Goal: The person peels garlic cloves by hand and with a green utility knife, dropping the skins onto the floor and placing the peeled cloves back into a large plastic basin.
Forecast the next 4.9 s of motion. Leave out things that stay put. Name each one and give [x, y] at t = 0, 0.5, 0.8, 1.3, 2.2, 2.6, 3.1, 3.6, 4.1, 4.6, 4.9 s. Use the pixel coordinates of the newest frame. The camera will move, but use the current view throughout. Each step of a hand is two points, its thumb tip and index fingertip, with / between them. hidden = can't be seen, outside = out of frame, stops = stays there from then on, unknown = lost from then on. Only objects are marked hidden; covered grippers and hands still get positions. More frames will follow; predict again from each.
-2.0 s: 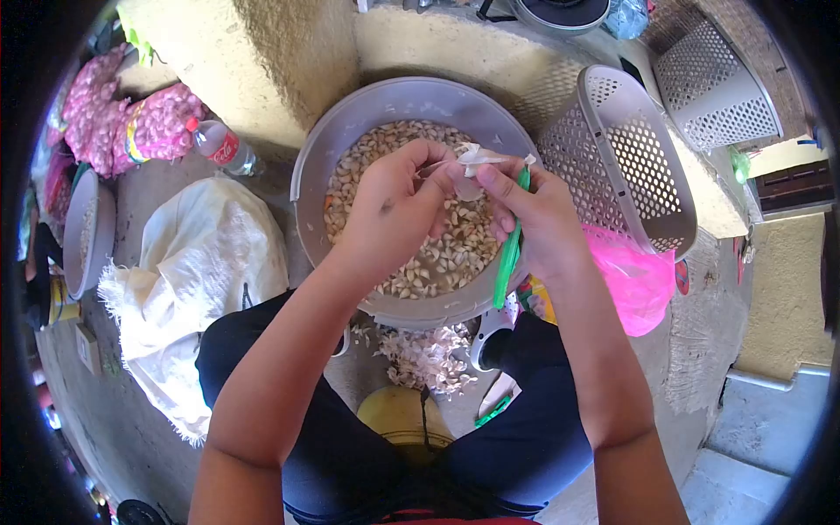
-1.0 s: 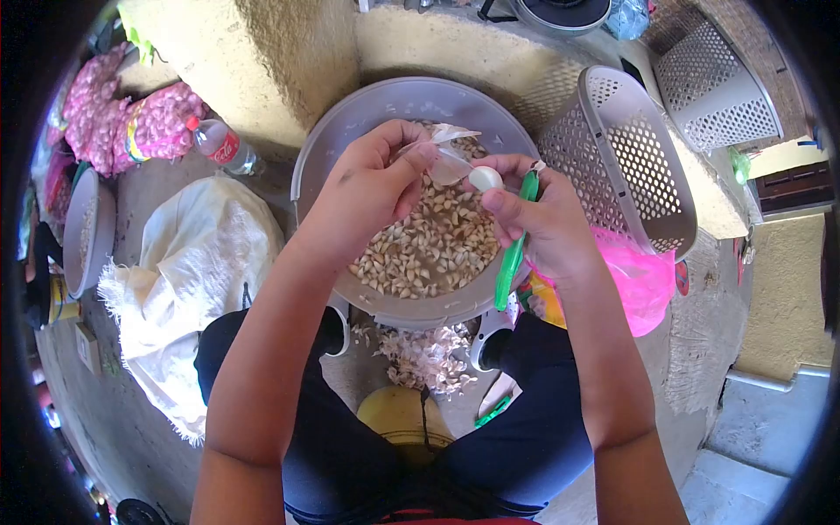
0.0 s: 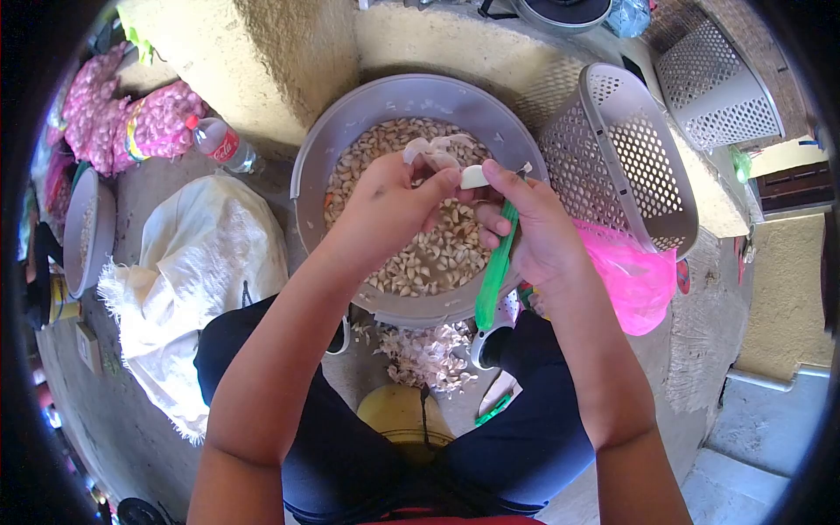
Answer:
green utility knife: [500, 255] [500, 245] [502, 252] [504, 261] [511, 249] [503, 246] [500, 252] [507, 245] [493, 253] [506, 249] [618, 224]
large white garlic clove: [474, 177] [474, 165] [470, 182] [461, 200] [479, 179] [474, 168] [480, 168] [473, 176] [478, 163] [483, 162] [610, 139]
papery garlic skin: [434, 154] [438, 153] [425, 146] [399, 127] [439, 141] [448, 160] [438, 136] [460, 157] [437, 148] [449, 169] [438, 163]
left hand: [463, 172]/[459, 182] [459, 175]/[458, 183] [448, 165]/[443, 171] [424, 149]/[413, 148] [459, 181]/[452, 171] [452, 192]/[444, 169] [460, 167]/[453, 155] [455, 185]/[455, 164] [454, 176]/[450, 162] [465, 202]/[457, 189] [450, 195]/[445, 182]
right hand: [493, 160]/[471, 182] [475, 173]/[466, 180] [474, 192]/[465, 197] [472, 206]/[447, 211] [488, 188]/[475, 188] [475, 185]/[471, 185] [483, 182]/[472, 179] [468, 191]/[464, 183] [481, 179]/[482, 182] [484, 182]/[477, 182] [614, 147]/[607, 150]

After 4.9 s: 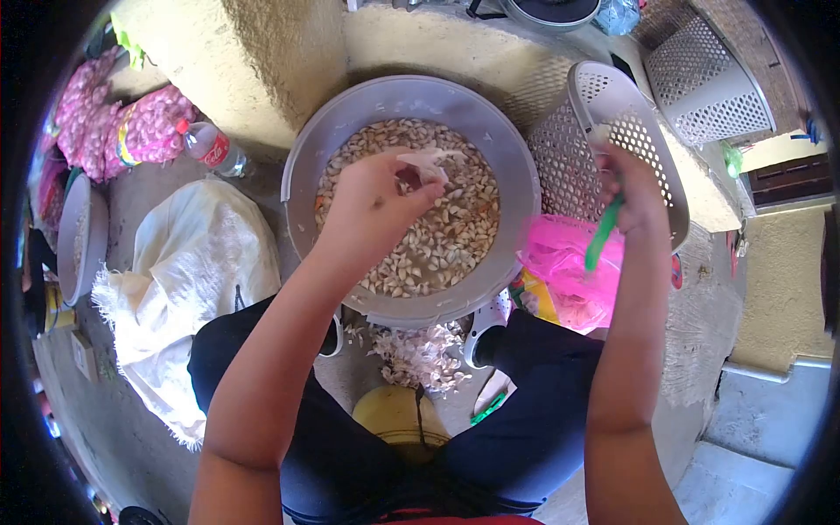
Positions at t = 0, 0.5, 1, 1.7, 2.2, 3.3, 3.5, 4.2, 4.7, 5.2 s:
green utility knife: [608, 220] [603, 216] [588, 225] [519, 232] [514, 221] [508, 214] [504, 212] [484, 176] [492, 212] [499, 221]
medium garlic clove: hidden hidden hidden [453, 165] [459, 157] [458, 162] [452, 150] [437, 154] [448, 143] [461, 161]
left hand: [438, 195]/[434, 182] [434, 366]/[430, 359] [462, 361]/[464, 352] [444, 156]/[447, 147] [446, 153]/[449, 159] [465, 174]/[458, 196] [457, 159]/[461, 175] [415, 121]/[443, 132] [441, 148]/[450, 174] [459, 173]/[451, 192]
right hand: [602, 145]/[596, 147] [589, 141]/[576, 142] [560, 154]/[551, 152] [468, 181]/[468, 167] [470, 168]/[472, 157] [469, 169]/[465, 163] [466, 162]/[461, 152] [442, 168]/[445, 149] [470, 147]/[460, 143] [466, 160]/[461, 164]

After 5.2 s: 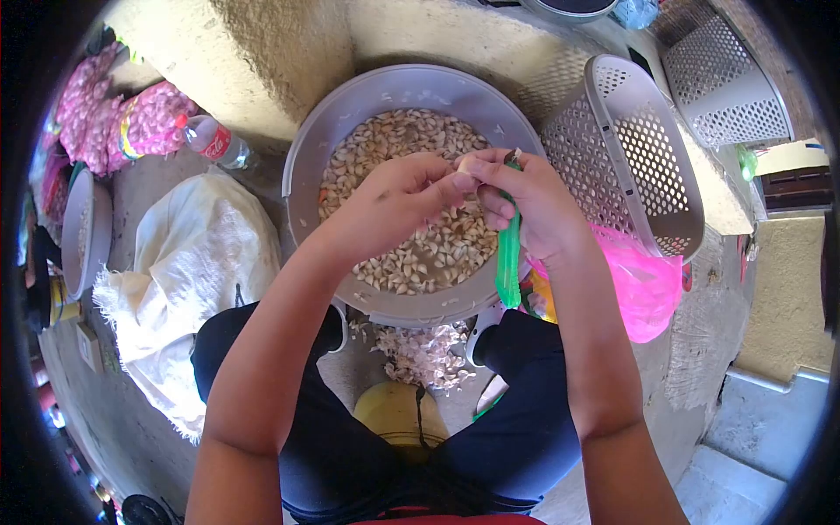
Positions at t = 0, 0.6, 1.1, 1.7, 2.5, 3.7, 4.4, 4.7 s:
green utility knife: [508, 234] [508, 240] [494, 233] [483, 244] [489, 236] [560, 203] [501, 223] [506, 226]
medium garlic clove: [467, 165] [469, 177] [453, 167] [442, 185] [456, 163] hidden hidden hidden
small slender garlic clove: hidden hidden hidden hidden hidden [459, 184] [450, 156] [441, 157]
left hand: [464, 180]/[455, 200] [456, 179]/[452, 182] [444, 168]/[439, 166] [419, 155]/[415, 156] [423, 155]/[428, 161] [452, 170]/[451, 162] [446, 163]/[437, 161] [428, 162]/[422, 156]
right hand: [473, 165]/[467, 168] [484, 166]/[472, 169] [459, 165]/[450, 168] [450, 173]/[437, 170] [467, 157]/[452, 153] [536, 133]/[534, 131] [457, 154]/[455, 150] [454, 170]/[457, 159]

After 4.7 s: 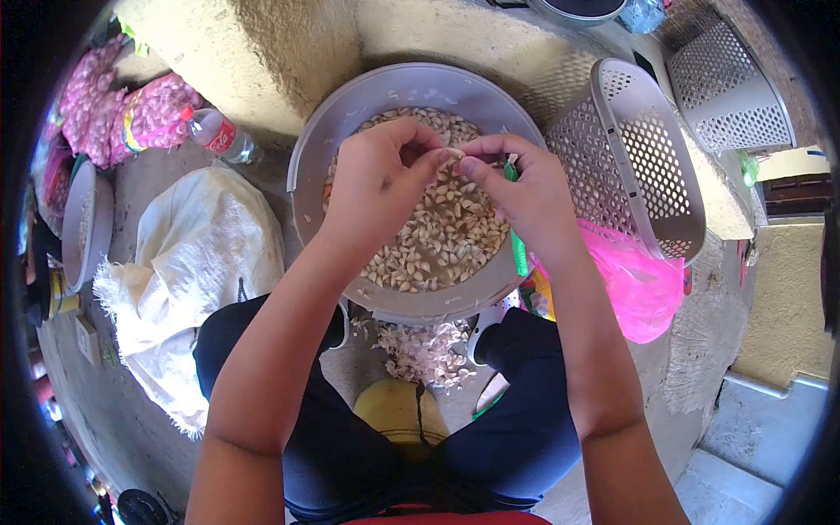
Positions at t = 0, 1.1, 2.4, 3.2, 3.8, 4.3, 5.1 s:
green utility knife: [516, 223] [498, 241] [508, 229] [492, 243] [495, 240] [493, 242] [482, 249]
small slender garlic clove: [453, 154] [466, 157] [478, 155] [461, 160] [464, 156] [453, 157] [464, 155]
left hand: [441, 158]/[435, 152] [448, 163]/[453, 149] [447, 165]/[448, 148] [454, 162]/[444, 164] [459, 164]/[453, 166] [448, 158]/[442, 163] [446, 164]/[445, 152]
right hand: [466, 166]/[469, 156] [480, 157]/[467, 158] [487, 151]/[473, 153] [468, 159]/[459, 166] [474, 156]/[464, 157] [462, 165]/[453, 165] [478, 157]/[463, 161]

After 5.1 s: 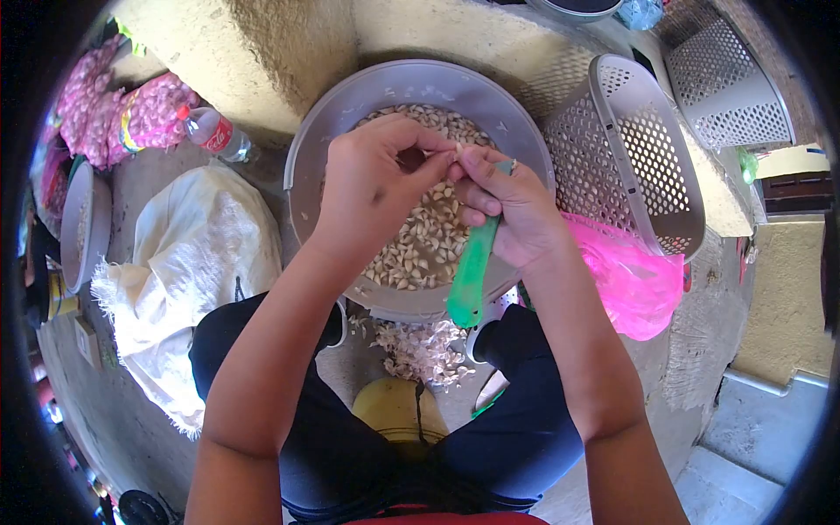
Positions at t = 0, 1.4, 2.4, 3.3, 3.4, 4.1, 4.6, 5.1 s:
green utility knife: [479, 245] [482, 253] [470, 259] [474, 248] [478, 246] [487, 243] [487, 249] [525, 225]
small slender garlic clove: [459, 150] [473, 156] [461, 163] [451, 153] [451, 155] [485, 150] [477, 158] [535, 135]
left hand: [442, 159]/[440, 146] [458, 166]/[455, 157] [455, 163]/[446, 170] [452, 164]/[441, 171] [451, 167]/[440, 171] [454, 181]/[448, 179] [468, 175]/[464, 162] [467, 208]/[463, 202]
right hand: [474, 151]/[459, 156] [488, 152]/[474, 151] [477, 156]/[466, 155] [460, 158]/[449, 158] [458, 161]/[448, 159] [497, 149]/[483, 150] [486, 160]/[472, 163] [546, 139]/[534, 137]

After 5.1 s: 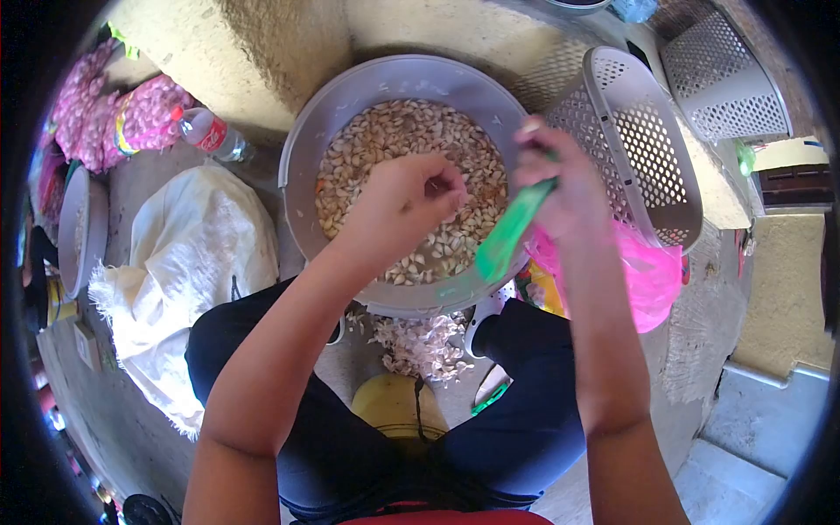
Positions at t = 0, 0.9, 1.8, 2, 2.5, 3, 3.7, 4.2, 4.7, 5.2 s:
green utility knife: [520, 217] [554, 266] [537, 280] [506, 280] hidden hidden [521, 347] [524, 344] [558, 311] hidden
handful of garlic cloves: hidden hidden hidden hidden hidden hidden hidden [425, 257] [446, 215] [440, 234]
left hand: [460, 200]/[457, 195] [417, 388]/[421, 382] [443, 266]/[443, 258] [448, 255]/[447, 251] [380, 159]/[389, 175] [393, 239]/[395, 245] [424, 262]/[416, 238] [430, 260]/[430, 254] [447, 209]/[456, 200] [462, 202]/[467, 208]
right hand: [539, 130]/[528, 128] [522, 198]/[499, 176] [468, 225]/[464, 218] [462, 217]/[447, 216] [426, 316]/[421, 311] [471, 319]/[463, 312] [437, 361]/[433, 347] [435, 363]/[428, 335] [504, 230]/[508, 211] [472, 226]/[475, 192]

